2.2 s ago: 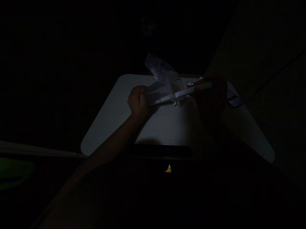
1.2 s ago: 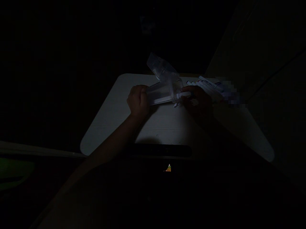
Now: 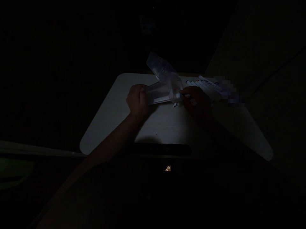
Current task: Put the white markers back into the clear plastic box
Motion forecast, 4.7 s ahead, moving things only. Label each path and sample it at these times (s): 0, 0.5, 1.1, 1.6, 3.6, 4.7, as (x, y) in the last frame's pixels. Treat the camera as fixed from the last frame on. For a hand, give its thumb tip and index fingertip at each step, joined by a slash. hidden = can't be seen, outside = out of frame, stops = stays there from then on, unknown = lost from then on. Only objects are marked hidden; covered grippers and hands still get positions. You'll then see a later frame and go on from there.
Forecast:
white marker with orange end: hidden hidden (195, 96) (195, 98) hidden (171, 96)
right hand: (182, 97)/(178, 94) (181, 97)/(175, 93) (184, 105)/(184, 95) (186, 105)/(182, 100) unknown

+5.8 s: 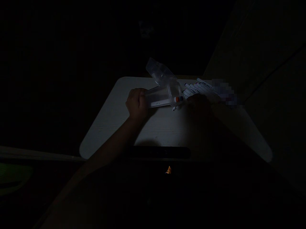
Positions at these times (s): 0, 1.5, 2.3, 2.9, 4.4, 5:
white marker with red end: (194, 98) (195, 97) (215, 79) (183, 95) (163, 105) (163, 105)
right hand: (189, 105)/(187, 101) (192, 98)/(191, 92) (234, 64)/(250, 47) (215, 78)/(205, 75) (188, 106)/(190, 96) (188, 106)/(187, 102)

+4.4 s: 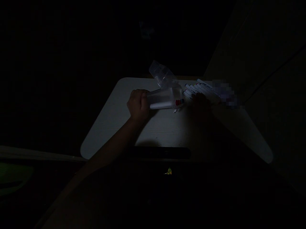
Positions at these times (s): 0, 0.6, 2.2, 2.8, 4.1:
white marker with teal end: (195, 99) (194, 99) (221, 79) (185, 94) (167, 99)
right hand: (188, 106)/(190, 96) (189, 106)/(187, 103) (238, 65)/(249, 55) (195, 90)/(199, 82) (195, 104)/(192, 99)

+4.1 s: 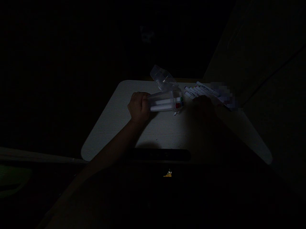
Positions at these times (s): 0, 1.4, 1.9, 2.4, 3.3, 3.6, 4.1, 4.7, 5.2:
white marker with purple end: (196, 99) (194, 94) (197, 92) (208, 86) (177, 100) (170, 101) (165, 102) stops
right hand: (195, 106)/(192, 101) (196, 95)/(199, 84) (197, 91)/(206, 76) (223, 78)/(240, 65) (197, 95)/(197, 89) (193, 96)/(192, 93) (191, 101)/(189, 96) (190, 108)/(191, 103) (193, 107)/(195, 102)

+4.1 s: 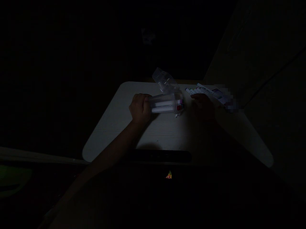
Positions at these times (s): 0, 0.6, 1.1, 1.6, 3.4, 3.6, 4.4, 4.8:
white marker with dark blue end: (196, 96) (196, 96) (195, 99) (195, 99) hidden (205, 91) (167, 104) (167, 104)
right hand: (192, 103)/(190, 98) (191, 110)/(192, 105) (194, 108)/(196, 104) (195, 108)/(195, 104) unknown

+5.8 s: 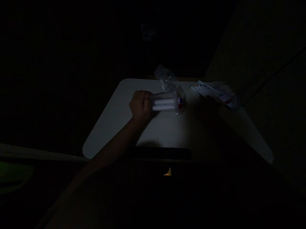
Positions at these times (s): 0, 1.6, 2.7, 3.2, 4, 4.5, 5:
white marker with green end: (202, 95) (196, 105) hidden hidden (192, 93) (181, 98) (164, 100)
right hand: (197, 104)/(200, 96) (192, 106)/(189, 102) unknown

